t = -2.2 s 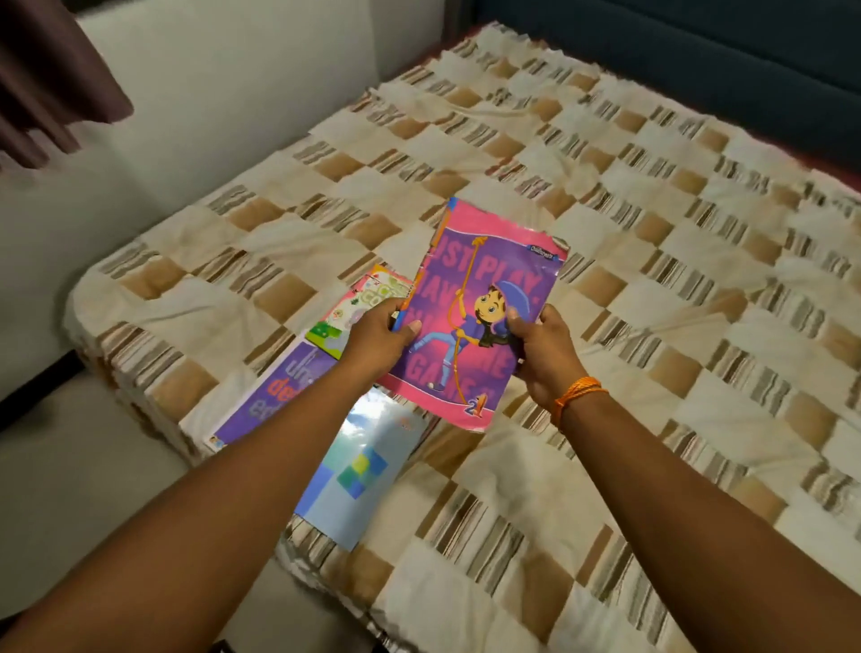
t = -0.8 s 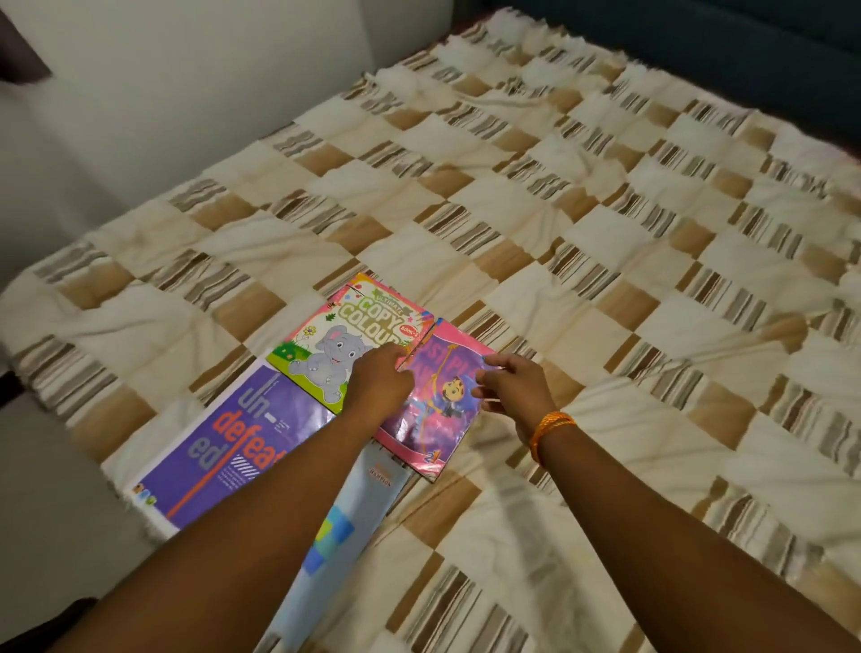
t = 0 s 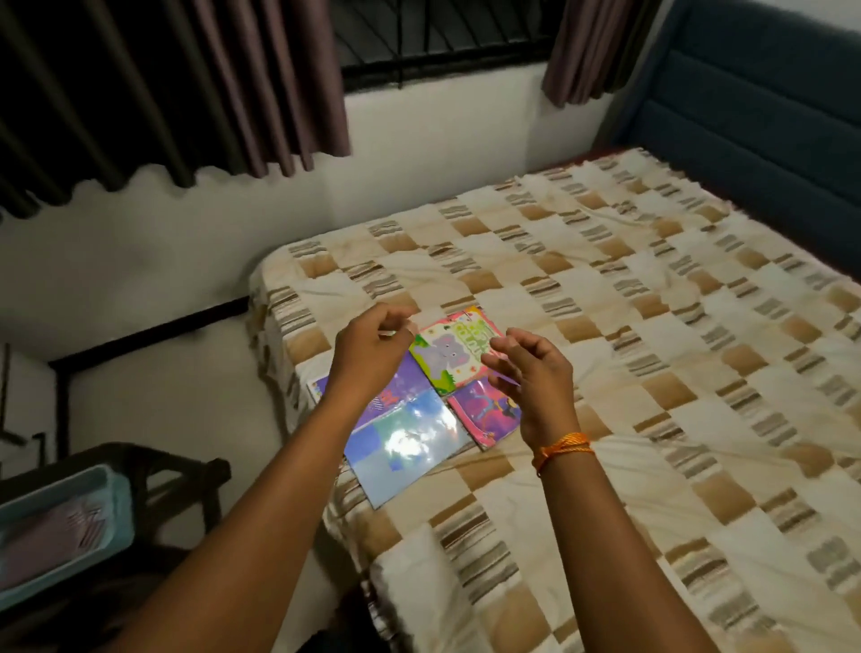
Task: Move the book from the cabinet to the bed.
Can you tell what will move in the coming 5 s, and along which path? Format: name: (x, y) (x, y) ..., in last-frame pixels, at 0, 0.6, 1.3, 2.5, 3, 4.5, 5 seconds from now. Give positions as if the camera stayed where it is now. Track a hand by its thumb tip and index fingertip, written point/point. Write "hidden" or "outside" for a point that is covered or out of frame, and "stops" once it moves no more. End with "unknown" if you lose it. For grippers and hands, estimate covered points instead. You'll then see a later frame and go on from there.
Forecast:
left hand: (411, 325)/(414, 316) outside unknown
right hand: (500, 343)/(504, 336) (48, 356)/(56, 341) unknown

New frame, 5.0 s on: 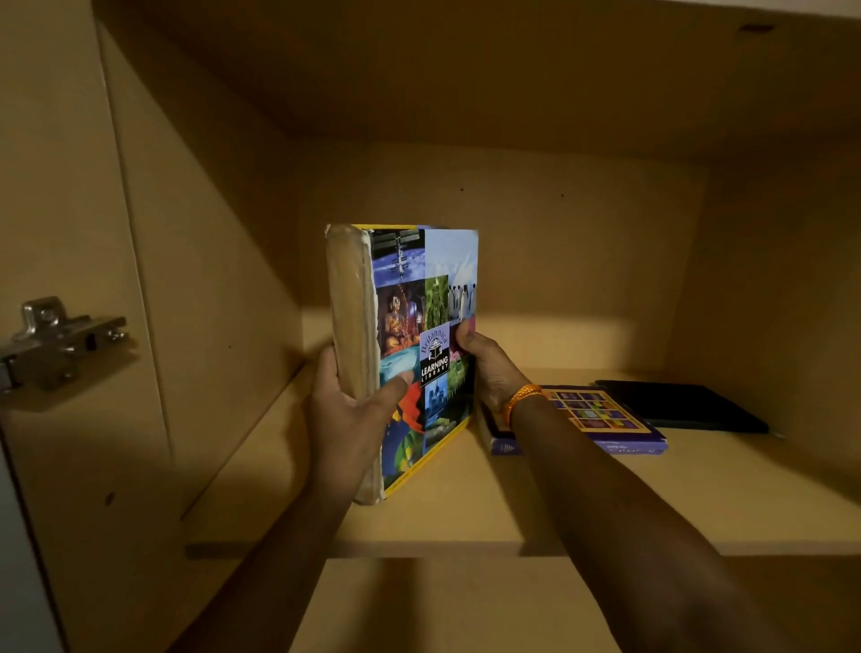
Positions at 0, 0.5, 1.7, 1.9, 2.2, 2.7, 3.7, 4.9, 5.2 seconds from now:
thick Britannica Learning Library book: (414, 357) (511, 363) hidden hidden hidden hidden hidden hidden hidden
left hand: (408, 376)/(373, 349) (489, 390)/(452, 345) unknown
right hand: (446, 322)/(430, 335) (608, 321)/(575, 332) unknown

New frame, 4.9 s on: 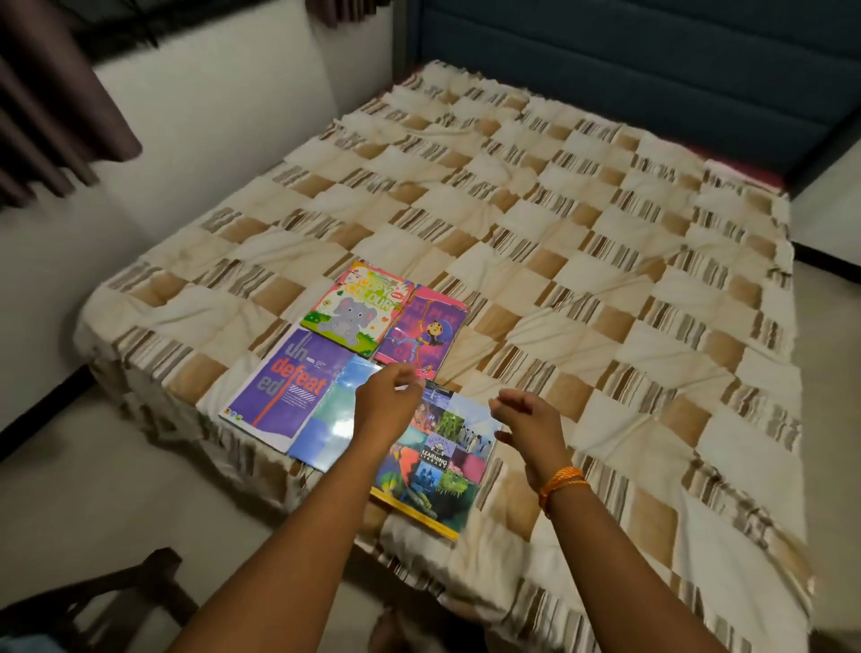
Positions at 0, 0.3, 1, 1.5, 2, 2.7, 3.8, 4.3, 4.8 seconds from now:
left hand: (419, 381)/(415, 371) (382, 373)/(376, 357) unknown
right hand: (493, 405)/(498, 396) (479, 368)/(479, 356) outside unknown

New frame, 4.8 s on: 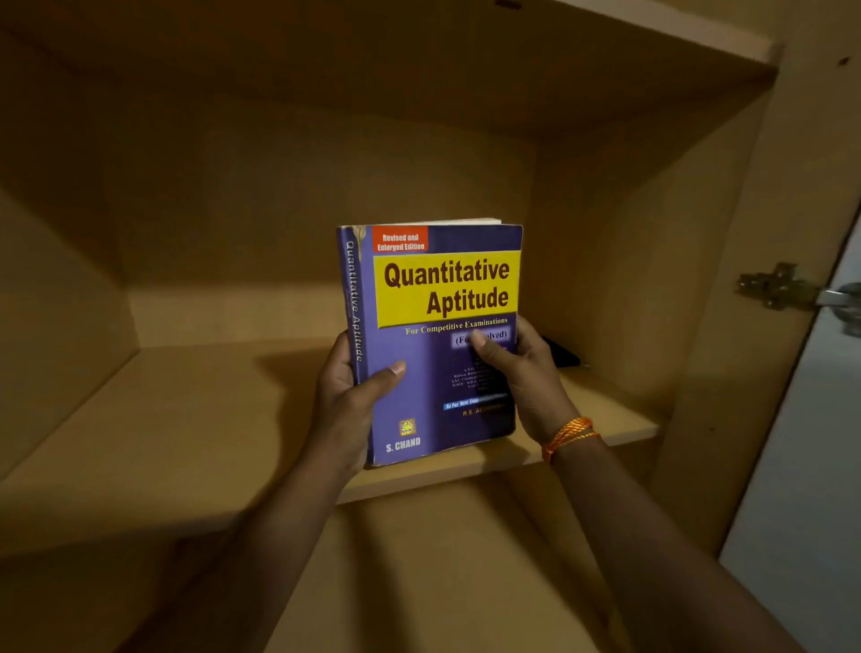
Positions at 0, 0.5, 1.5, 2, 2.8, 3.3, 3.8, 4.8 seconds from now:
purple Quantitative Aptitude book: (433, 341) (601, 421) hidden hidden hidden hidden hidden hidden
left hand: (403, 366)/(390, 330) (559, 436)/(547, 394) unknown
right hand: (476, 339)/(477, 325) (677, 437)/(672, 426) unknown

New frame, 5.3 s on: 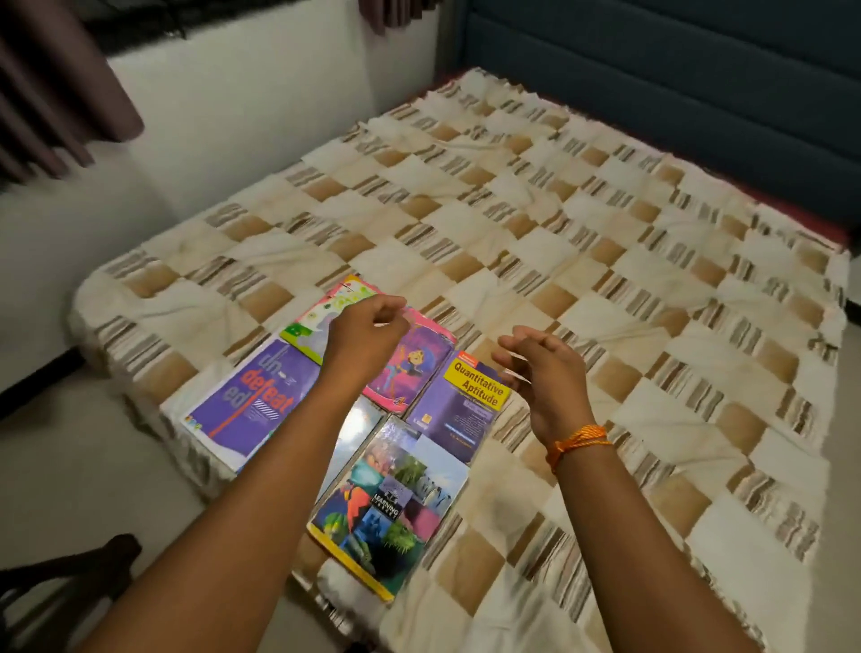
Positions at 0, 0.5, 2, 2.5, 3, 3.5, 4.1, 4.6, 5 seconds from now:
left hand: (409, 317)/(406, 306) (98, 383)/(108, 360) unknown
right hand: (514, 339)/(514, 333) (332, 335)/(330, 327) unknown

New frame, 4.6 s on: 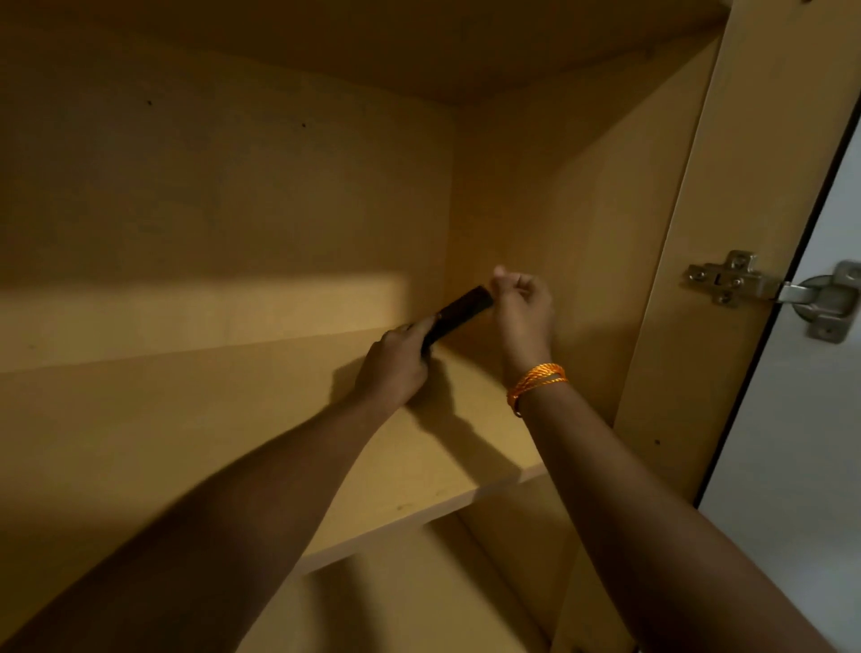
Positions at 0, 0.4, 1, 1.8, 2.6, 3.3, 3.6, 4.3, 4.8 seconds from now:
black notebook: (455, 315) (437, 312) (491, 348) outside hidden hidden hidden hidden hidden
left hand: (422, 348)/(437, 313) (419, 309)/(411, 295) (461, 338)/(447, 328) outside/(725, 568) unknown
right hand: (498, 268)/(496, 283) (468, 292)/(471, 289) (527, 336)/(534, 329) outside unknown

